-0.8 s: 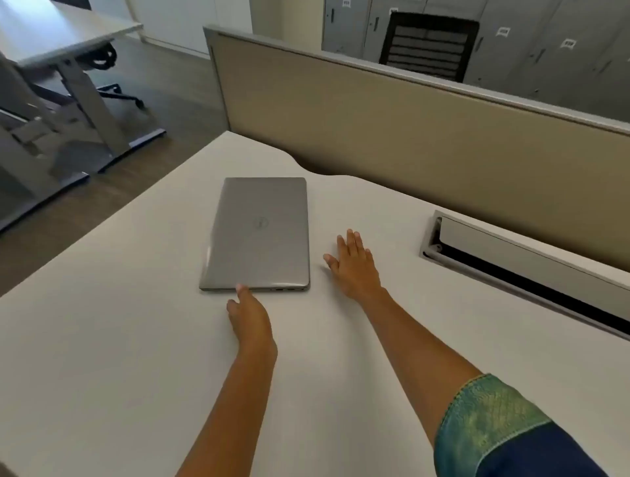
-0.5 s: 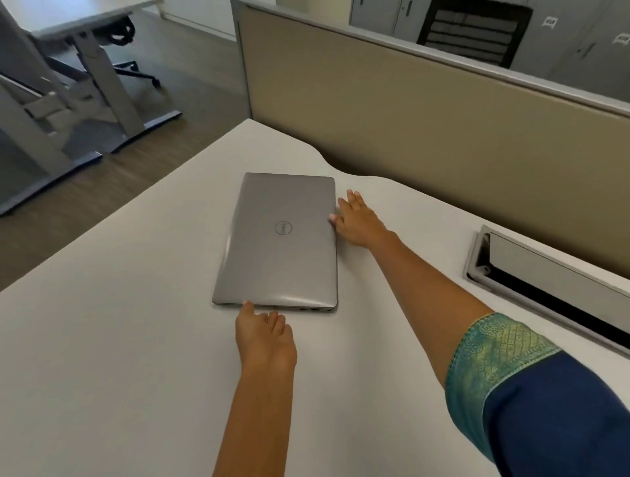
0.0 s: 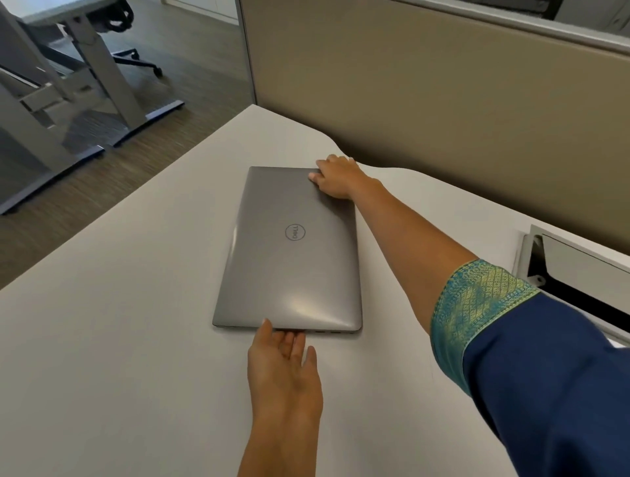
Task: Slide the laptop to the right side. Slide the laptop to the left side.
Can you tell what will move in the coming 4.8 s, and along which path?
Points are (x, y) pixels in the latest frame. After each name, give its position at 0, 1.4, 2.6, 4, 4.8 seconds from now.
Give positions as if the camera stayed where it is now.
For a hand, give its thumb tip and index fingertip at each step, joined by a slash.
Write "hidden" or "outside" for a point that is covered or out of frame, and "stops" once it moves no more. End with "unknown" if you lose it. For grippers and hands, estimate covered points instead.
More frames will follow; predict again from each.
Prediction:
silver Dell laptop: (293, 238) outside outside outside outside
left hand: (269, 321)/(283, 326) outside outside outside outside
right hand: (313, 175)/(323, 172) outside outside outside outside

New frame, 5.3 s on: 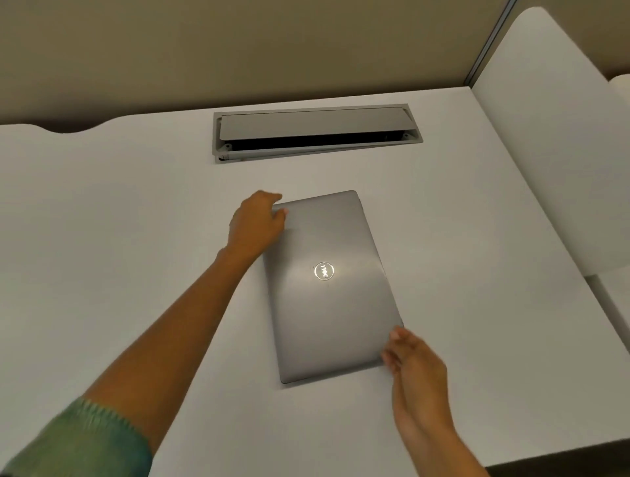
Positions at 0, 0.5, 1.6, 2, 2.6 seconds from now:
silver Dell laptop: (327, 278) (328, 279) (331, 293) (331, 300) (331, 300)
left hand: (285, 210)/(277, 196) (304, 207)/(296, 203) (249, 300)/(237, 292) (248, 317)/(233, 309) (249, 322)/(233, 314)
right hand: (388, 340)/(387, 329) (370, 357)/(366, 358) (408, 276)/(409, 263) (406, 275)/(406, 262) (404, 272)/(409, 258)

